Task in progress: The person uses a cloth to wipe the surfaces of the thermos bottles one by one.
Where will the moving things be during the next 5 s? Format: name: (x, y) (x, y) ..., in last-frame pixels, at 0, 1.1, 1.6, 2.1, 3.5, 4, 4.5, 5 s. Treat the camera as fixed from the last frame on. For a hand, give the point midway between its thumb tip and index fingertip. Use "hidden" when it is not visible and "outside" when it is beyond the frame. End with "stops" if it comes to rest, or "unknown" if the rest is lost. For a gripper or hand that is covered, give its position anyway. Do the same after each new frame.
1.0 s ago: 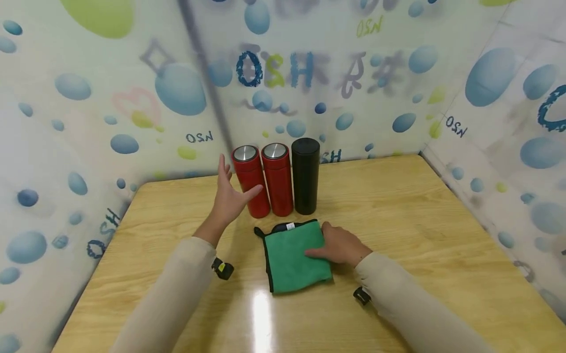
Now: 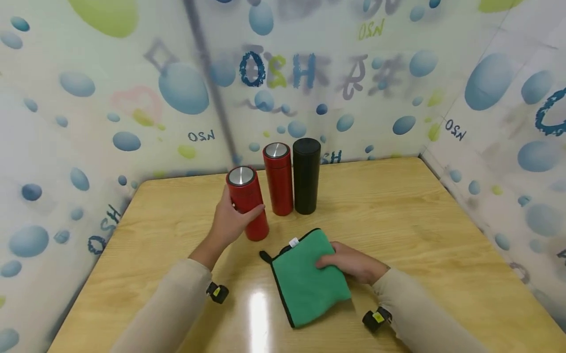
red thermos bottle: (249, 204) (278, 235) stops
green cloth with black trim: (309, 278) (303, 235) (302, 242) (303, 245) (305, 243) stops
left hand: (249, 192) (276, 226) stops
right hand: (308, 261) (288, 238) (285, 251) (287, 248) (287, 241) (290, 240) stops

